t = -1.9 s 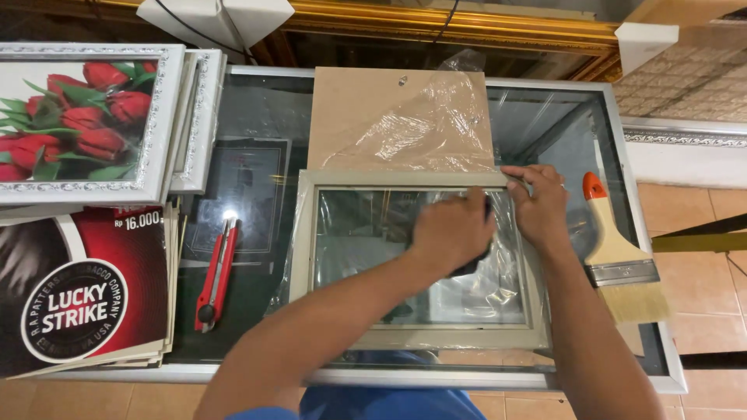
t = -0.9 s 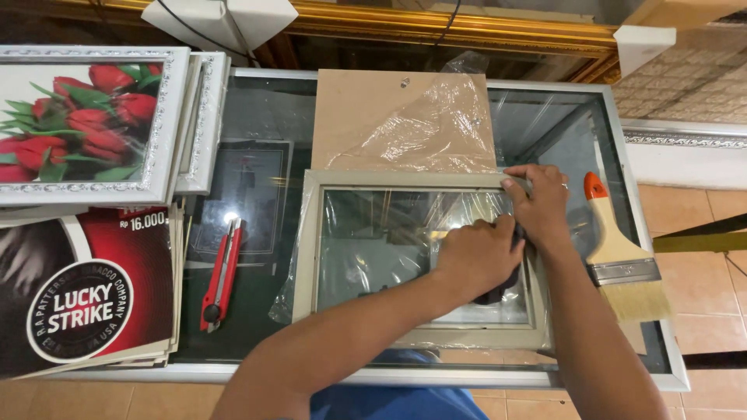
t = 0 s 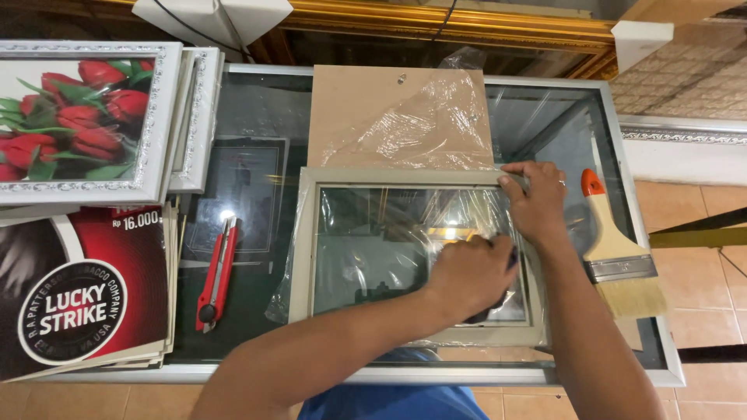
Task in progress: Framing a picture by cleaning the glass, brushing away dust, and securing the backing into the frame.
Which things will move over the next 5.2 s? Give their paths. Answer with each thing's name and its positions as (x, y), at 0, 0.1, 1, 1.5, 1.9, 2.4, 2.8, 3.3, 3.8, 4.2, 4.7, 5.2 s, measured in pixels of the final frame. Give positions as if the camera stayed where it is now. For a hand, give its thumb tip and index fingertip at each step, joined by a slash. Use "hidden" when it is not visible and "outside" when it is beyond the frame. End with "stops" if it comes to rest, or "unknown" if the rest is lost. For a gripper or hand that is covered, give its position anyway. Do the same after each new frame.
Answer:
dark navy cleaning cloth: (495, 283) (434, 273) (488, 224) (509, 271) (379, 283) (480, 273) (411, 272) (501, 243) (344, 246) (502, 226) (345, 211) (504, 202)
left hand: (510, 265)/(491, 249) (443, 263)/(434, 247) (482, 220)/(476, 207) (491, 275)/(501, 273) (357, 285)/(380, 301) (480, 293)/(475, 292) (402, 291)/(407, 292) (492, 266)/(490, 267) (316, 256)/(344, 267) (489, 244)/(514, 243) (351, 222)/(336, 208) (498, 207)/(490, 208)

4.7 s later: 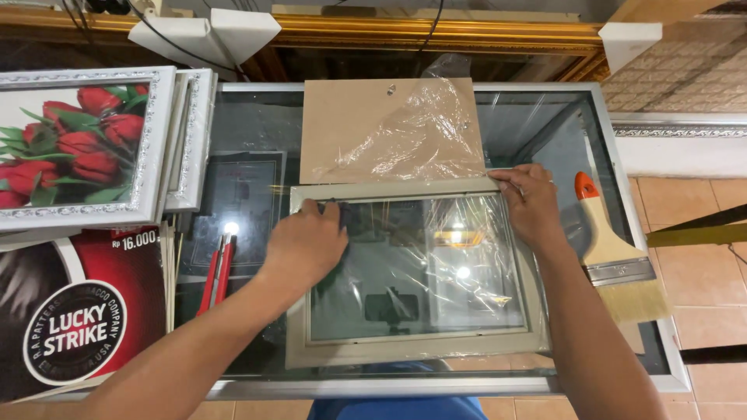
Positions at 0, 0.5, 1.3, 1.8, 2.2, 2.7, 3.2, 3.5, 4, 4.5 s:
dark navy cleaning cloth: (333, 222) (491, 204) (464, 303) (421, 279) (436, 284) (485, 263) (332, 238) (471, 213) (337, 213) (485, 199)
left hand: (339, 232)/(324, 219) (486, 210)/(478, 210) (461, 311)/(468, 320) (399, 298)/(425, 297) (411, 308)/(434, 305) (469, 277)/(487, 282) (347, 249)/(333, 233) (478, 235)/(472, 219) (342, 228)/(322, 218) (488, 210)/(479, 205)

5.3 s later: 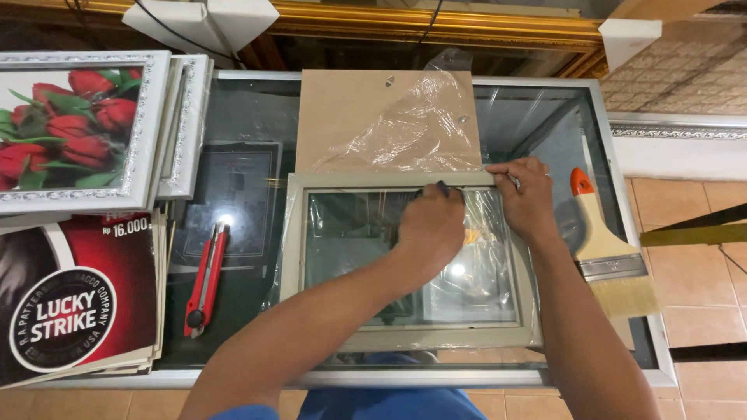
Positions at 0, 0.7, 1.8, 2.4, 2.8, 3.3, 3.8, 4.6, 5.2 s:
dark navy cleaning cloth: (434, 194) (502, 284) (395, 215) (481, 198) (329, 207) (437, 211) (466, 204) (330, 315) (320, 262)
left hand: (449, 211)/(447, 203) (492, 288)/(499, 289) (412, 244)/(403, 223) (485, 223)/(481, 207) (333, 225)/(318, 209) (439, 205)/(432, 185) (295, 176)/(297, 176) (292, 179)/(295, 175) (292, 179)/(289, 178)
right hand: (496, 179)/(486, 170) (496, 179)/(485, 171) (497, 180)/(486, 172) (495, 179)/(486, 170) (498, 180)/(489, 172) (445, 220)/(455, 157) (457, 210)/(478, 194) (342, 340)/(321, 320) (321, 287)/(329, 259)

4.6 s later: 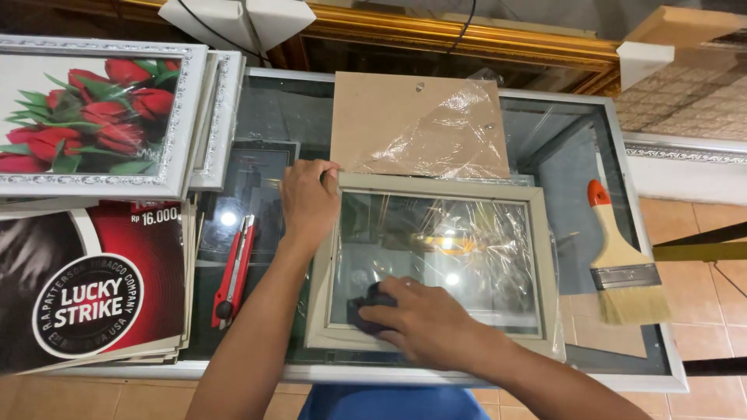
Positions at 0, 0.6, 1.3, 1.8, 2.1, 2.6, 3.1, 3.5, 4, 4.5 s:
dark navy cleaning cloth: (373, 310) (362, 258) (389, 226) (492, 226) (421, 209) (515, 217) (352, 198) (447, 304) (354, 281) (494, 223)
right hand: (385, 336)/(365, 315) (363, 283)/(372, 256) (386, 244)/(391, 219) (486, 234)/(498, 218) (414, 220)/(424, 199) (513, 225)/(523, 214) (354, 213)/(350, 196) (478, 322)/(451, 321) (366, 303)/(361, 302) (481, 248)/(504, 219)

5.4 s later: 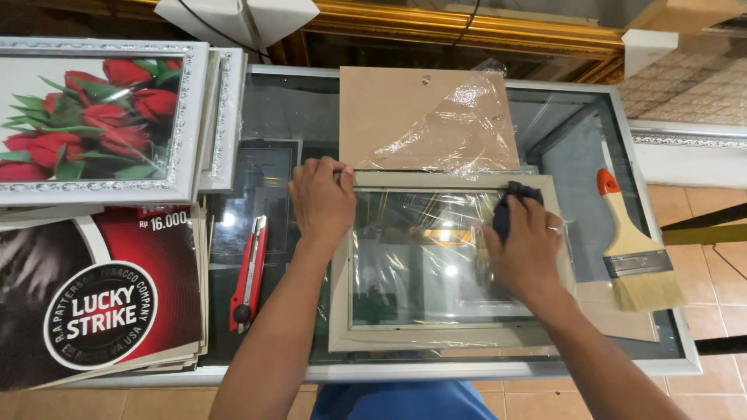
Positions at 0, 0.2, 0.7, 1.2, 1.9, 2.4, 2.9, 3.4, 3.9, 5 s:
dark navy cleaning cloth: (512, 208) (378, 219) (397, 315) (382, 223) (532, 287) (363, 261) (473, 221) (496, 216) (364, 212) (373, 226)
right hand: (485, 230)/(510, 200) (378, 253)/(372, 215) (421, 336)/(397, 327) (374, 256)/(369, 212) (540, 305)/(529, 280) (367, 272)/(365, 255) (462, 241)/(475, 208) (493, 238)/(498, 204) (367, 237)/(360, 194) (380, 237)/(366, 209)

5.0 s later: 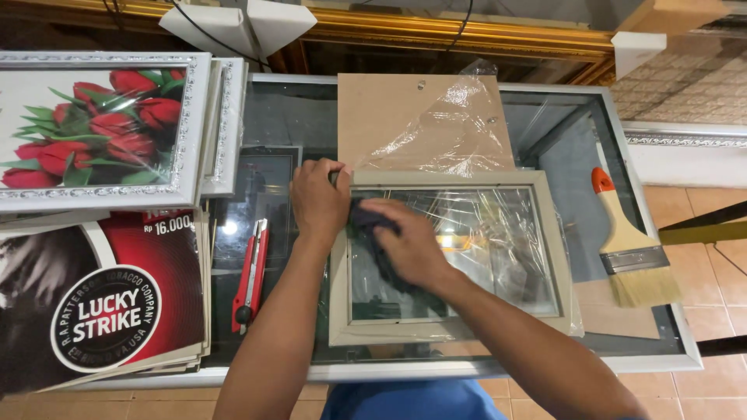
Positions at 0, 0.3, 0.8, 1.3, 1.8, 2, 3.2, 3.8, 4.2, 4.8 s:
dark navy cleaning cloth: (370, 224) (517, 205) (416, 206) (412, 208) (414, 230) (404, 220) (466, 208) (361, 205) (515, 212) (366, 298)
left hand: (346, 173)/(341, 173) (346, 171)/(342, 172) (354, 161)/(361, 149) (411, 208)/(401, 183) (422, 214)/(420, 211) (409, 215)/(400, 206) (351, 170)/(343, 156) (349, 182)/(348, 177) (344, 180)/(343, 177) (354, 180)/(346, 173)
right hand: (377, 234)/(362, 208) (506, 223)/(519, 195) (423, 200)/(439, 178) (419, 221)/(422, 192) (429, 225)/(433, 215) (414, 249)/(423, 215) (484, 193)/(476, 163) (353, 218)/(371, 204) (509, 218)/(532, 214) (380, 316)/(364, 297)

